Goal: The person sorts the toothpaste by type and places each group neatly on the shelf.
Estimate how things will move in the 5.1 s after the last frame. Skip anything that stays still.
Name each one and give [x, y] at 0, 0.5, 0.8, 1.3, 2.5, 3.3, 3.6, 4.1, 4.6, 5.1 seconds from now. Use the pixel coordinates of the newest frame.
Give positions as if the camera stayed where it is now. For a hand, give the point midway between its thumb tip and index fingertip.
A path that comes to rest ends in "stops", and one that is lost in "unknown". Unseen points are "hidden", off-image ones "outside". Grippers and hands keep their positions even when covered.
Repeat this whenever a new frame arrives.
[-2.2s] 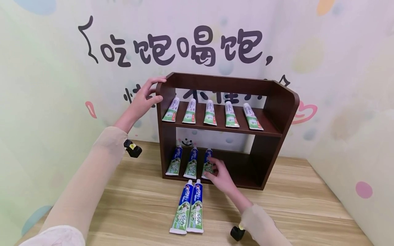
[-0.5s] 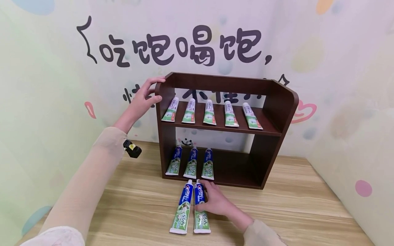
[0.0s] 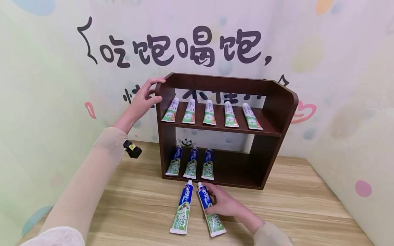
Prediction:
blue and green Crest toothpaste tube: [209, 210] [214, 210] [213, 210] [212, 210] [218, 192] [223, 171] [223, 168] [225, 161] stops
right hand: [202, 198] [205, 201] [206, 203] [206, 204] [212, 185] [221, 164] [222, 160] [225, 154] [226, 154] [227, 156]

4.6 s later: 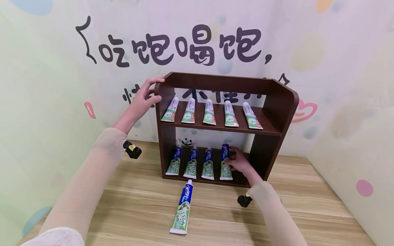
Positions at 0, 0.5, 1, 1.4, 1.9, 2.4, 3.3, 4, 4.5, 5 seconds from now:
right hand: [226, 154] [228, 155] [225, 159] [226, 161] [225, 162] [225, 162] [217, 158] [201, 169] [193, 179] [187, 189]

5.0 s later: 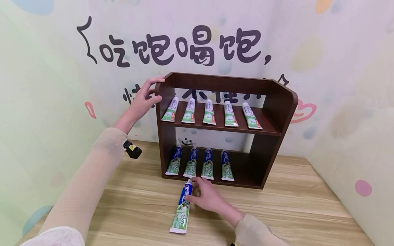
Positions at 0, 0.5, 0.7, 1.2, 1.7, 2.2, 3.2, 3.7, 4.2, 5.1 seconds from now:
blue and green Crest toothpaste tube: [183, 207] [182, 207] [182, 208] [183, 209] [186, 210] [193, 209] [214, 185] [228, 173] [237, 161] [241, 161]
right hand: [187, 188] [181, 193] [179, 194] [179, 203] [182, 204] [189, 201] [210, 177] [226, 164] [236, 153] [241, 154]

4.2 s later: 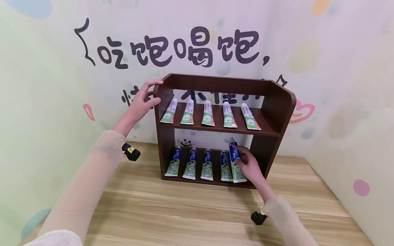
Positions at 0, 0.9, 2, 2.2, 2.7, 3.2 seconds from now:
right hand: [235, 153] [240, 155] [240, 164] [241, 165] [240, 167] [240, 170]

